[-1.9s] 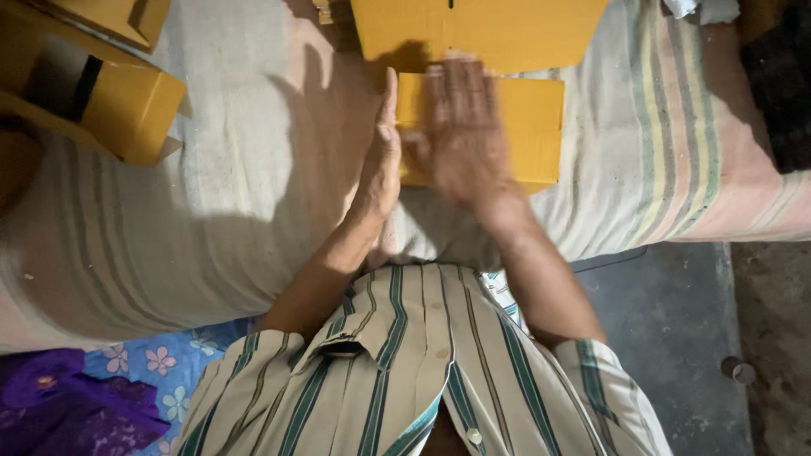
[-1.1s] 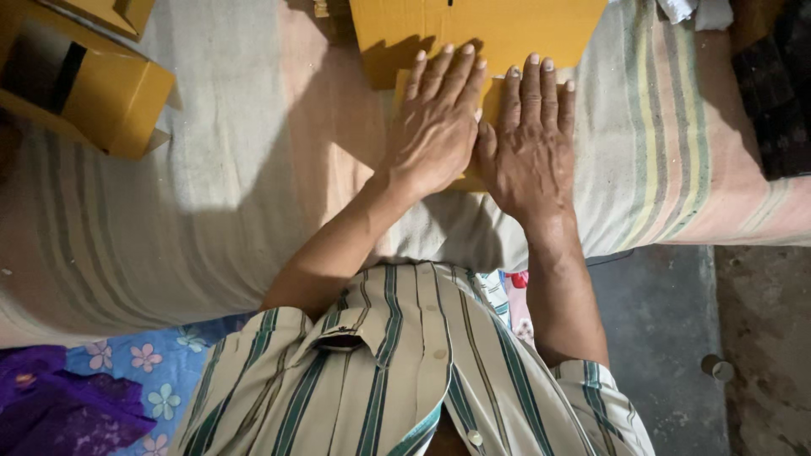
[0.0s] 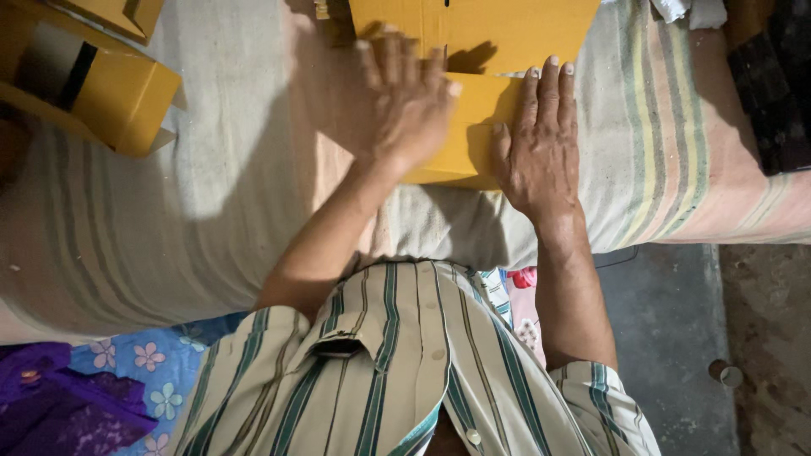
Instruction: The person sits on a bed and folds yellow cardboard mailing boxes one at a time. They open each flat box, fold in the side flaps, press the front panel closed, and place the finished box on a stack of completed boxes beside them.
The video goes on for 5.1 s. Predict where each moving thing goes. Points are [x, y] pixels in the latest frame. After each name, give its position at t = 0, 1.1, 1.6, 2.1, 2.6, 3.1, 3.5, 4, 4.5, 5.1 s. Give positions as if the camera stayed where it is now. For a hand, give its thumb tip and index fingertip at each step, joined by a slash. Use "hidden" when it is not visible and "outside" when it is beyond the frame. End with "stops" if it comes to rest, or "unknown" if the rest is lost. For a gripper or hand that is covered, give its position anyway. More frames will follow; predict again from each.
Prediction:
left hand: [458, 88]/[438, 45] [433, 71]/[423, 78] [448, 74]/[436, 73] [437, 66]/[427, 73] [436, 79]/[438, 70] [454, 78]/[449, 69] [429, 82]/[433, 69] [436, 78]/[435, 64] [447, 80]/[447, 66] [451, 91]/[456, 76]
right hand: [502, 124]/[538, 73] [477, 72]/[489, 73] [480, 75]/[494, 78] [459, 84]/[466, 63] [457, 95]/[465, 73] [506, 93]/[519, 71] [499, 88]/[505, 77] [491, 79]/[501, 79] [484, 86]/[492, 83] [480, 87]/[493, 88]

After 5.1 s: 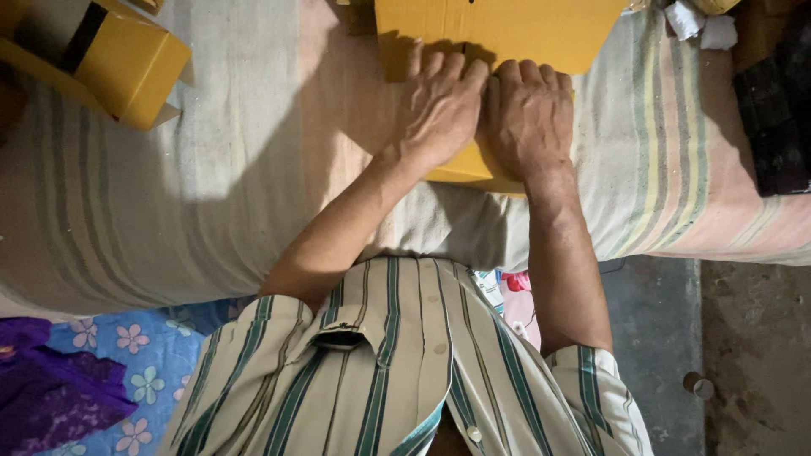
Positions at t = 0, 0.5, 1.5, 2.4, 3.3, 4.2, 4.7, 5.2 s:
left hand: [465, 89]/[470, 74] [470, 129]/[474, 80] [417, 144]/[444, 84] [459, 168]/[449, 97] [461, 106]/[448, 53] [469, 85]/[458, 29] [471, 90]/[460, 31] [462, 86]/[472, 60]
right hand: [495, 88]/[507, 90] [491, 102]/[514, 58] [473, 182]/[526, 106] [496, 168]/[542, 116] [510, 107]/[544, 63] [489, 97]/[525, 48] [490, 98]/[522, 52] [497, 89]/[500, 74]

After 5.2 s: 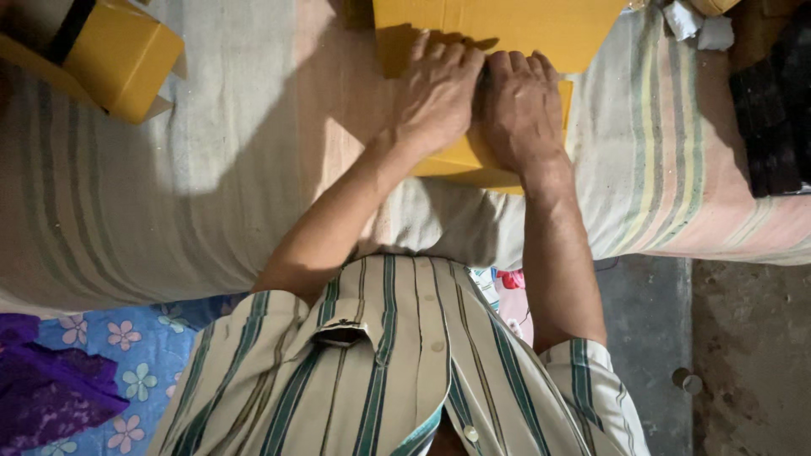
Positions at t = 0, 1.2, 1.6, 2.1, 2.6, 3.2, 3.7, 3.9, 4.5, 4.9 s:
left hand: [460, 83]/[470, 56] [443, 136]/[439, 74] [430, 188]/[435, 88] [432, 154]/[457, 94] [438, 154]/[458, 96] [441, 117]/[431, 65] [458, 99]/[452, 44] [456, 94]/[455, 53] [438, 91]/[406, 62] [429, 114]/[418, 126]
right hand: [495, 86]/[498, 71] [512, 124]/[544, 80] [466, 181]/[513, 108] [461, 181]/[508, 109] [459, 171]/[495, 112] [502, 119]/[537, 78] [492, 97]/[515, 53] [503, 89]/[517, 55] [547, 100]/[583, 72] [547, 132]/[549, 145]

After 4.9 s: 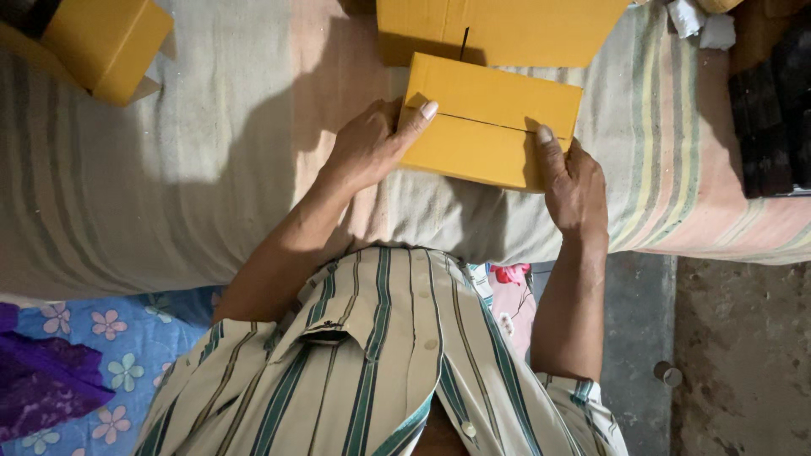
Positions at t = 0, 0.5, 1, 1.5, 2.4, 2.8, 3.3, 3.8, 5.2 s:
small yellow cardboard box: [488, 122] [485, 115] [481, 84] [462, 134] [462, 129] [457, 140] [455, 145] [450, 153] [460, 137]
left hand: [430, 106]/[416, 117] [428, 91]/[417, 113] [428, 121]/[419, 70] [385, 161]/[405, 122] [433, 104]/[417, 67] [395, 110]/[416, 89] [361, 157]/[415, 107] [394, 144]/[414, 113] [491, 129]/[457, 69]
right hand: [548, 128]/[548, 140] [564, 106]/[552, 123] [524, 143]/[546, 103] [530, 176]/[514, 150] [495, 109]/[532, 92] [528, 129]/[515, 109] [544, 152]/[509, 118] [520, 160]/[505, 135] [463, 119]/[496, 74]

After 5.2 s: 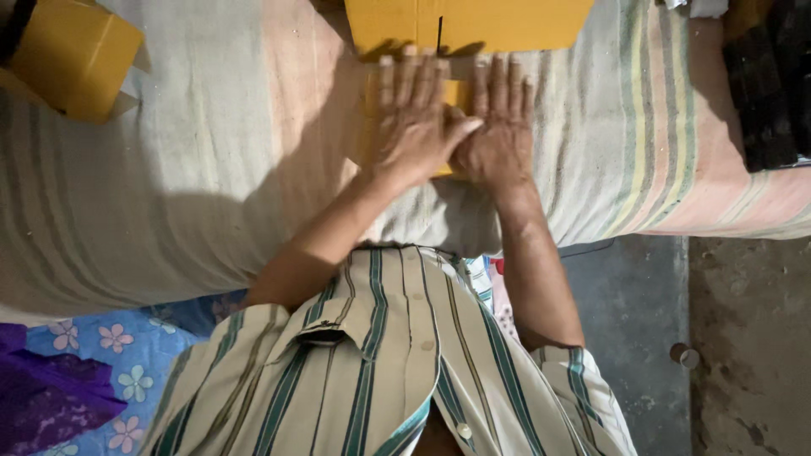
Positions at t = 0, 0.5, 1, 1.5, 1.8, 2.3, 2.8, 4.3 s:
small yellow cardboard box: [446, 129] [437, 129] [441, 126] [439, 128] [439, 126] [439, 127] [440, 127] [436, 114]
left hand: [476, 119]/[437, 60] [427, 96]/[420, 68] [463, 74]/[446, 83] [413, 62]/[404, 63] [442, 79]/[433, 74] [409, 69]/[400, 77] [441, 71]/[428, 73] [436, 181]/[438, 85]
right hand: [447, 110]/[478, 62] [406, 122]/[435, 59] [456, 104]/[472, 73] [418, 89]/[431, 75] [459, 79]/[469, 84] [422, 92]/[432, 75] [452, 86]/[460, 81] [448, 171]/[470, 90]

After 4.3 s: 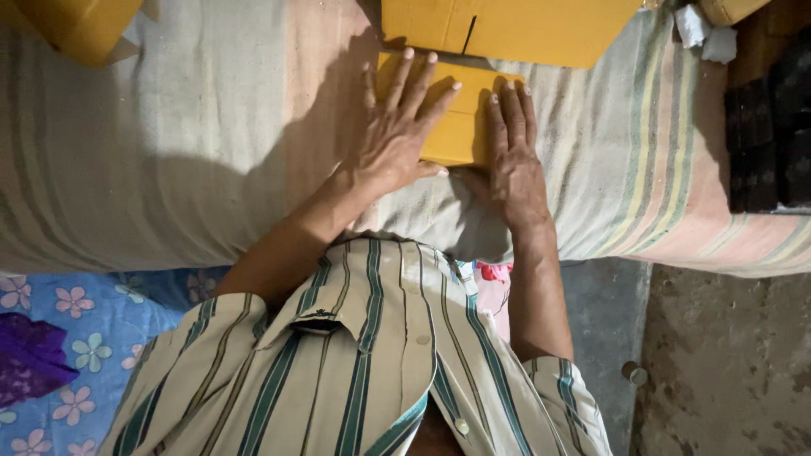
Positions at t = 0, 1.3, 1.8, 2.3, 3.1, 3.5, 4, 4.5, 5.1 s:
small yellow cardboard box: [451, 113] [451, 130] stops
left hand: [439, 180]/[457, 85] [405, 188]/[414, 95] [417, 168]/[435, 125] [410, 155]/[436, 109] [434, 171]/[427, 104] [435, 111]/[431, 75] [436, 72]/[423, 70] [435, 66]/[425, 63] [424, 71]/[414, 68]
right hand: [455, 172]/[490, 95] [438, 169]/[464, 103] [434, 184]/[457, 132] [442, 168]/[453, 116] [448, 169]/[482, 116] [446, 118]/[464, 82] [475, 91]/[486, 94] [481, 90]/[490, 92] [455, 82]/[465, 77]

